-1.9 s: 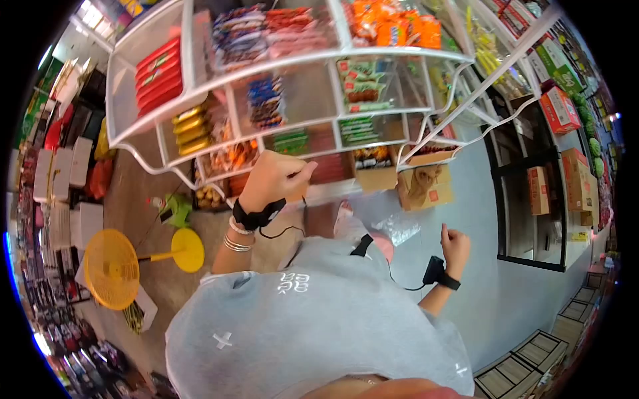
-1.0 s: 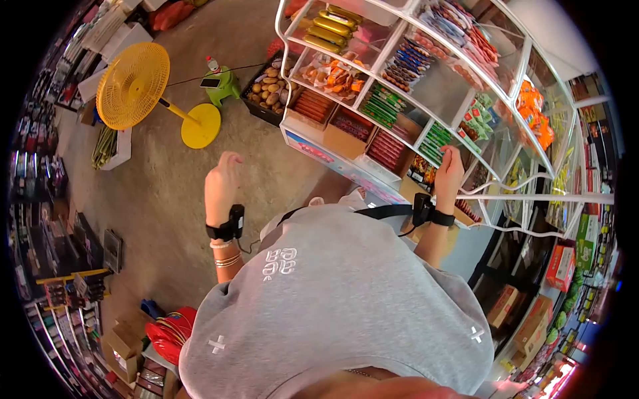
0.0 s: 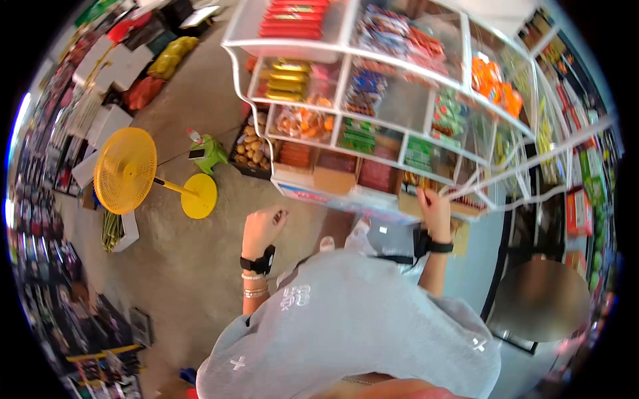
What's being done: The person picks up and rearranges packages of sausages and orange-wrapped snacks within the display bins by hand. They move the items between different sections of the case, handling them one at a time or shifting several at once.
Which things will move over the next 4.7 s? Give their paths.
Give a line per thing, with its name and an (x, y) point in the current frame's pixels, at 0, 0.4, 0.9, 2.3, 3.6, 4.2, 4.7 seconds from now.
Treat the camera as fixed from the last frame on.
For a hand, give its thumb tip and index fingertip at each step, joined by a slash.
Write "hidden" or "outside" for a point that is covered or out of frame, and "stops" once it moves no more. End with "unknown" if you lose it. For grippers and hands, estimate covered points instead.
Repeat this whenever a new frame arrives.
stack of white mini sausage packs: hidden hidden hidden (488, 53) (463, 28) (468, 27) (464, 32)
left hand: (285, 212)/(284, 209) (323, 201)/(321, 201) (390, 184)/(388, 183) (481, 40)/(477, 48) (465, 16)/(468, 22) (475, 26)/(468, 23) (469, 27)/(468, 29)
right hand: (419, 188)/(424, 197) (439, 241)/(439, 249) (451, 239)/(450, 247) (511, 66)/(518, 68) (475, 62)/(472, 53) (467, 69)/(461, 56) (471, 58)/(469, 51)

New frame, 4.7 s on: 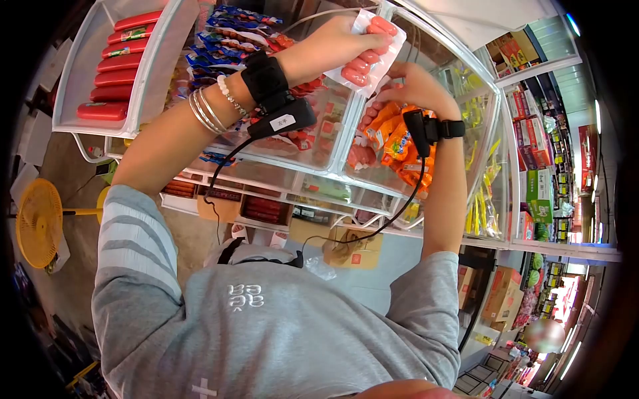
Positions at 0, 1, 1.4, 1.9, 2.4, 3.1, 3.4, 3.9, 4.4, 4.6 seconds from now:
stack of white mini sausage packs: (367, 52) (384, 66) (372, 61) (364, 52) (345, 41) (380, 26) (390, 39) (426, 68) (430, 63) (422, 66)
white mini sausage pack: hidden hidden hidden (509, 41) (358, 32) hidden hidden hidden hidden hidden
left hand: (384, 39)/(384, 43) (412, 72)/(400, 58) (404, 60)/(392, 55) (396, 41)/(387, 43) (356, 12)/(347, 17) (394, 27)/(399, 23) (395, 34)/(390, 19) outside unknown
right hand: (382, 91)/(382, 75) (430, 37)/(425, 25) (388, 115)/(387, 104) (458, 46)/(465, 47) (364, 63)/(368, 65) (362, 70)/(380, 81) (410, 32)/(422, 29) (428, 32)/(413, 51) (441, 36)/(433, 62) (437, 33)/(428, 56)

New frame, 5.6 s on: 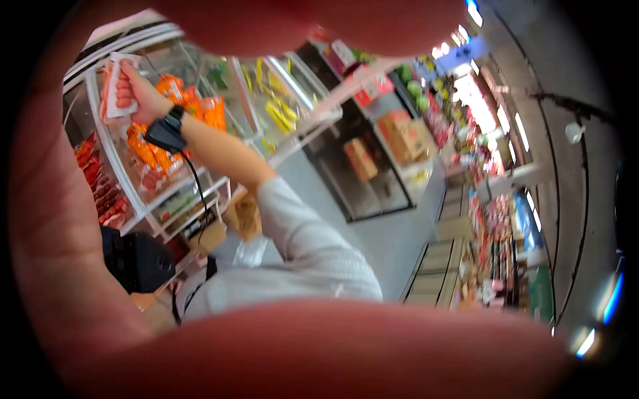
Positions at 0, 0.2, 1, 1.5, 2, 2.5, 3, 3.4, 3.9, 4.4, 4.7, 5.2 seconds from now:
stack of white mini sausage packs: (117, 94) (115, 94) (122, 89) (123, 89) (121, 90) (121, 91) (121, 86) (101, 107) (95, 123) (97, 116) (84, 123) (94, 127)

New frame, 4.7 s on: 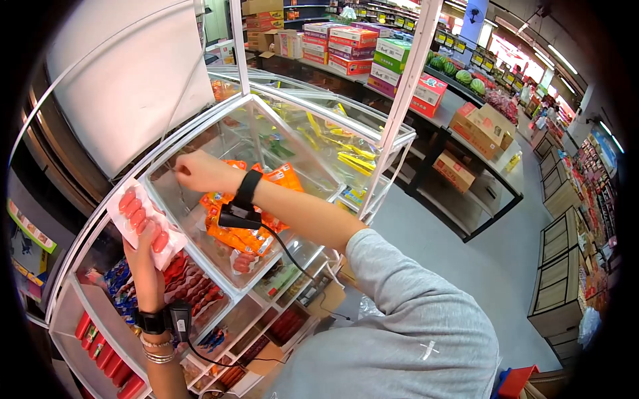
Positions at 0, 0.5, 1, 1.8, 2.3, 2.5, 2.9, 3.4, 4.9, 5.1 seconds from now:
stack of white mini sausage packs: (145, 223) (158, 225) (160, 226) (158, 227) (158, 227) (157, 227) (157, 226) (160, 227) (154, 227) (147, 226)
orange-wrapped sausage pack: hidden (220, 217) (217, 204) (189, 186) (186, 208) (187, 209) (181, 189) (171, 175) hidden hidden
left hand: (145, 223)/(143, 206) (159, 224)/(153, 209) (160, 225)/(155, 212) (159, 223)/(159, 211) (163, 222)/(160, 213) (162, 224)/(161, 214) (161, 223)/(159, 212) (163, 222)/(163, 210) (138, 223)/(153, 208) (128, 225)/(145, 209)
right hand: (172, 172)/(181, 179) (219, 228)/(211, 210) (212, 202)/(209, 187) (170, 170)/(174, 164) (160, 194)/(165, 196) (165, 202)/(162, 199) (168, 187)/(159, 171) (163, 171)/(155, 156) (159, 193)/(144, 186) (191, 197)/(195, 190)

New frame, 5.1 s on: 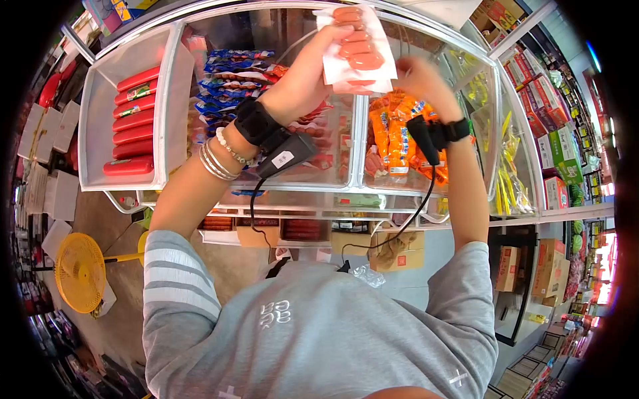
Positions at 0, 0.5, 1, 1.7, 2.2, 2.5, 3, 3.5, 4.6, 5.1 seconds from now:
stack of white mini sausage packs: (356, 48) (338, 36) (362, 63) (373, 69) (385, 68) (413, 137) (457, 231) (447, 274) (447, 253) (504, 202)
white mini sausage pack: hidden (382, 119) (393, 58) (392, 64) hidden hidden hidden hidden hidden hidden
white mini sausage pack: (374, 162) (374, 162) (374, 162) (374, 162) (374, 162) (374, 162) (374, 162) (374, 162) (395, 160) (463, 107)
left hand: (345, 26)/(366, 34) (329, 19)/(350, 25) (365, 51)/(371, 49) (368, 47)/(365, 38) (368, 51)/(373, 42) (392, 112)/(397, 103) (447, 215)/(451, 201) (398, 166)/(445, 161) (379, 163)/(379, 144) (458, 86)/(457, 82)
right hand: (392, 72)/(396, 71) (391, 95)/(398, 95) (404, 36)/(388, 27) (398, 43)/(391, 50) (412, 39)/(373, 44) (444, 109)/(430, 113) (489, 235)/(479, 237) (475, 282)/(471, 257) (471, 260)/(455, 231) (495, 203)/(505, 161)

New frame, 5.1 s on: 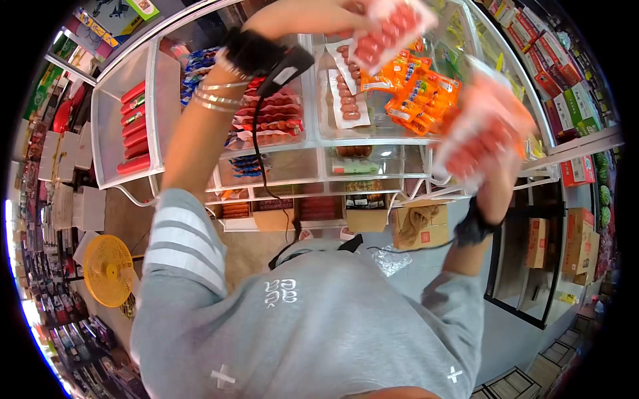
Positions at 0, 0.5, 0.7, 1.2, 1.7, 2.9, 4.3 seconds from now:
stack of white mini sausage packs: (481, 130) (366, 108) (359, 111) (366, 110) stops
white mini sausage pack: (391, 32) (320, 7) (317, 10) (323, 7) outside outside outside
left hand: (376, 14)/(383, 13) outside outside outside outside outside outside
right hand: (461, 127)/(465, 78) (361, 124)/(342, 83) (355, 126)/(334, 83) (344, 74)/(332, 65) (342, 76)/(337, 68) outside/(339, 6) outside

